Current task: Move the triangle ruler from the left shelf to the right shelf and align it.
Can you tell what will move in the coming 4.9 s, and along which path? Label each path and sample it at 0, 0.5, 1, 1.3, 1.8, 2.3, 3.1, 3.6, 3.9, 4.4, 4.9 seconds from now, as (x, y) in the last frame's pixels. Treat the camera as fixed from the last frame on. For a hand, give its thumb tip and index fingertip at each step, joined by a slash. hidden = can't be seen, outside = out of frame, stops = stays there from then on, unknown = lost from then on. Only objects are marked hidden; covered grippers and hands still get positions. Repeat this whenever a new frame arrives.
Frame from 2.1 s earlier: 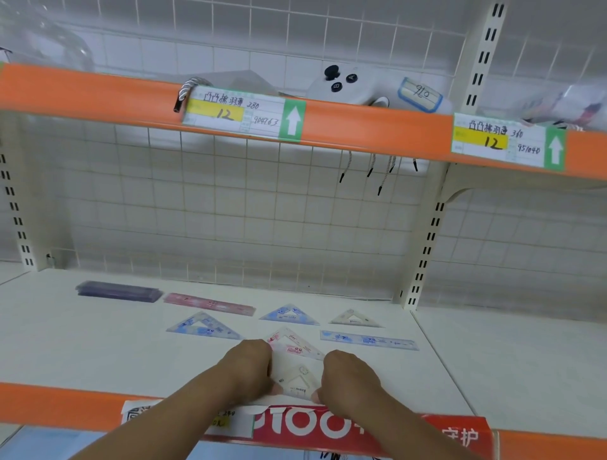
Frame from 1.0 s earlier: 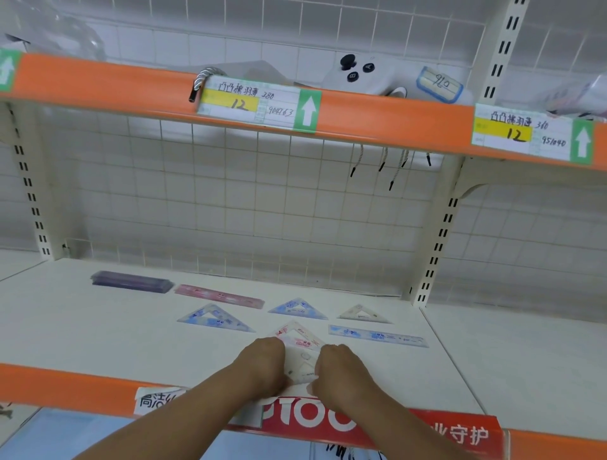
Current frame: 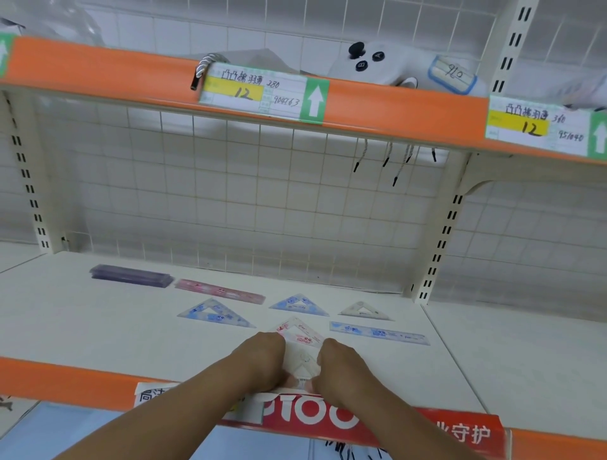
clear grey triangle ruler: (303, 366) (301, 363) (304, 364) (305, 364) (306, 366) (309, 360) (311, 362) (335, 339) (353, 321) (365, 305) (363, 307)
left hand: (288, 368)/(282, 359) (288, 371)/(287, 357) (287, 361)/(291, 353) (294, 374)/(298, 348) (289, 365)/(286, 363) (299, 369)/(295, 355) (296, 362)/(294, 349) (297, 380)/(279, 365) (295, 377)/(276, 366) (293, 377)/(272, 365) (292, 378)/(269, 365)
right hand: (305, 375)/(314, 355) (306, 371)/(314, 351) (307, 373)/(314, 348) (316, 361)/(312, 346) (324, 370)/(319, 368) (315, 358)/(321, 363) (309, 371)/(328, 360) (332, 353)/(348, 338) (355, 326)/(369, 322) (369, 310)/(382, 308) (364, 314)/(376, 307)

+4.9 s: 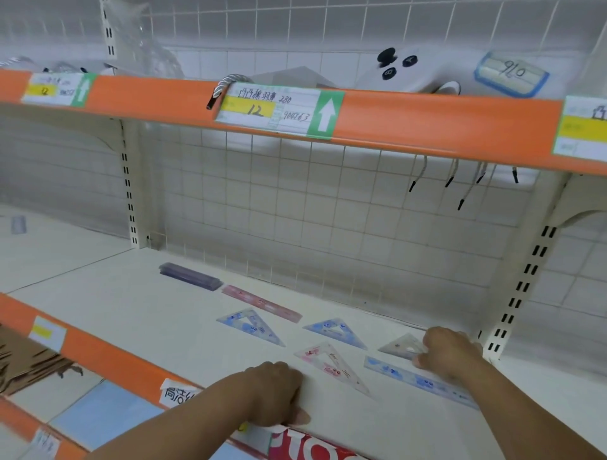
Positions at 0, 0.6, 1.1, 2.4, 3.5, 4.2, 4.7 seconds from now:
clear grey triangle ruler: (407, 347) (406, 350) (407, 350) (402, 362) hidden hidden hidden
left hand: (309, 413)/(290, 390) (310, 413)/(291, 391) (311, 412)/(293, 392) (221, 346)/(205, 352) outside outside outside
right hand: (409, 356)/(425, 351) (415, 365)/(430, 359) (414, 361)/(427, 357) (251, 354)/(267, 359) outside outside outside

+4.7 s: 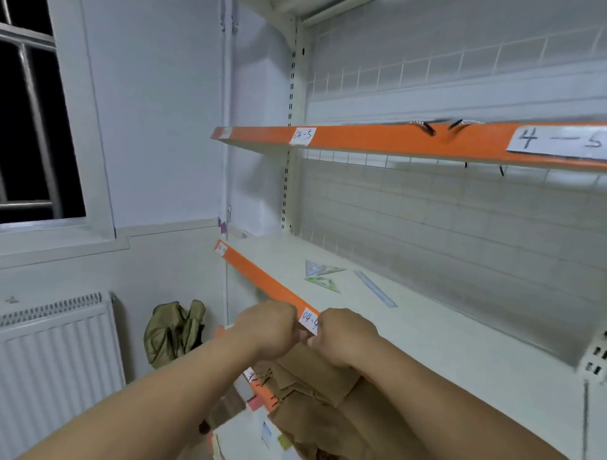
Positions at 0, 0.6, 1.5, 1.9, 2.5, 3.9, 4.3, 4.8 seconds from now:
blue patterned triangle ruler: (314, 268) (314, 268) (314, 268) (314, 270) (313, 273) (302, 275) (304, 277) (307, 279)
left hand: (304, 325)/(290, 330) (294, 281)/(286, 282) (300, 264)/(289, 267) (310, 267)/(317, 261) (311, 278)/(311, 268) (305, 272)/(302, 266) (299, 276)/(309, 268) (301, 278)/(299, 268)
right hand: (307, 330)/(323, 332) (302, 287)/(311, 290) (326, 279)/(326, 282) (330, 285)/(336, 286) (327, 283)/(334, 289) (323, 288)/(334, 293) (321, 292)/(334, 294) (321, 294)/(328, 289)

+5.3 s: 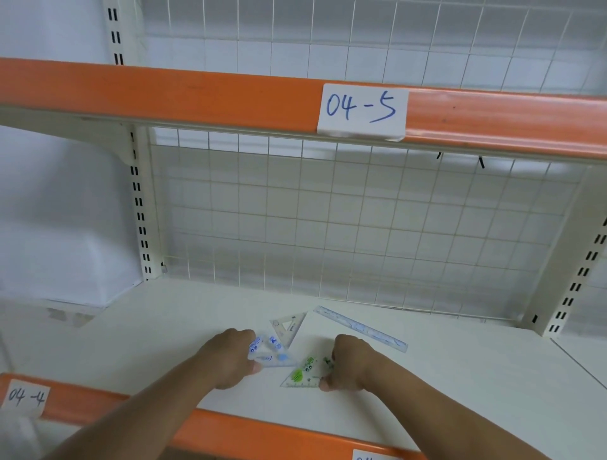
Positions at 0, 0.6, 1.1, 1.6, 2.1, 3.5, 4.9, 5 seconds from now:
blue patterned triangle ruler: (268, 352) (267, 352) (269, 353) (268, 356) (300, 354) outside outside outside
green patterned triangle ruler: (310, 374) (312, 372) (312, 374) (318, 374) (358, 367) outside outside outside
left hand: (260, 362)/(249, 348) (261, 357)/(254, 344) (265, 363)/(247, 352) (261, 362)/(244, 354) (295, 356)/(285, 337) outside outside outside
right hand: (320, 382)/(336, 368) (319, 378)/(333, 370) (313, 389)/(332, 373) (326, 386)/(339, 364) (363, 382)/(377, 352) outside outside outside

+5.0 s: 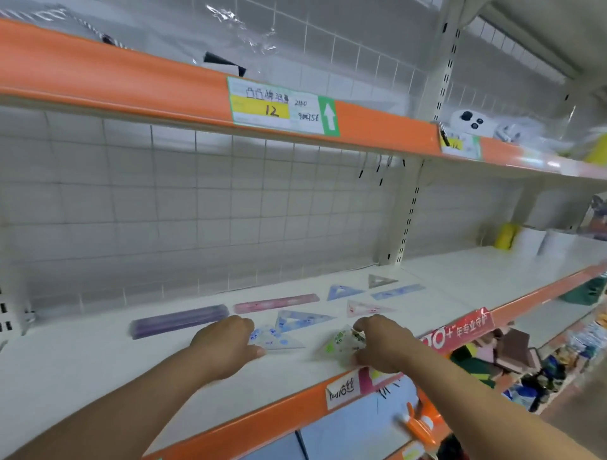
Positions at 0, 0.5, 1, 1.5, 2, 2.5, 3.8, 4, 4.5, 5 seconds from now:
blue patterned triangle ruler: (270, 339) (304, 340) (321, 348) stops
green patterned triangle ruler: (343, 342) (394, 325) (405, 324) (403, 328) (401, 331) (400, 332) (401, 318) (401, 316) (402, 319) (407, 319)
left hand: (265, 345)/(252, 332) (320, 344)/(299, 342) (337, 345)/(324, 344) (330, 357)/(309, 341) (310, 373)/(284, 349) stops
right hand: (356, 352)/(356, 331) (391, 331)/(379, 312) (399, 338)/(386, 319) (396, 340)/(380, 312) (382, 334)/(370, 310) (382, 330)/(375, 314) (404, 322)/(382, 296) (403, 320)/(384, 298) (401, 329)/(398, 324) (399, 331)/(410, 319)

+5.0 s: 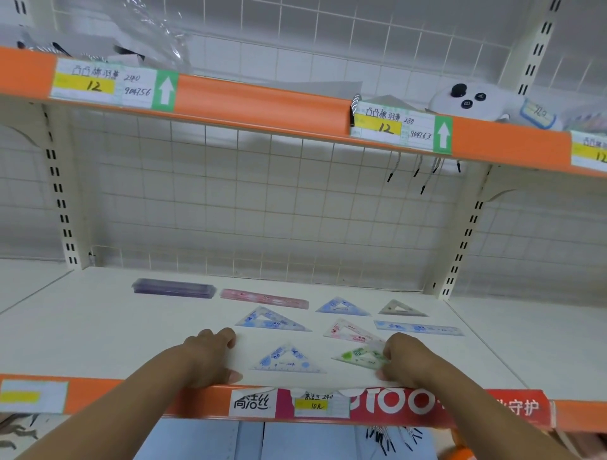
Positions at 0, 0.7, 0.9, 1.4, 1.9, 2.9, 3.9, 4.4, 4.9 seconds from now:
blue patterned triangle ruler: (286, 359) (286, 359) (286, 359) (286, 359) hidden hidden (284, 362) (286, 357) (286, 346)
green patterned triangle ruler: (366, 357) (284, 311) (246, 303) (180, 294) (172, 306) (178, 312) (185, 312) stops
left hand: (241, 371)/(235, 340) (208, 359)/(196, 339) (178, 360)/(164, 342) (150, 356)/(137, 341) (145, 361)/(132, 345) (146, 363)/(133, 345) (255, 371)/(244, 339) stops
right hand: (376, 372)/(389, 362) (308, 319)/(309, 311) (269, 315)/(272, 313) (201, 303)/(207, 300) (189, 317)/(200, 311) (197, 313)/(209, 295) (285, 370)/(307, 350) (292, 364)/(303, 341) (304, 348)/(302, 349)

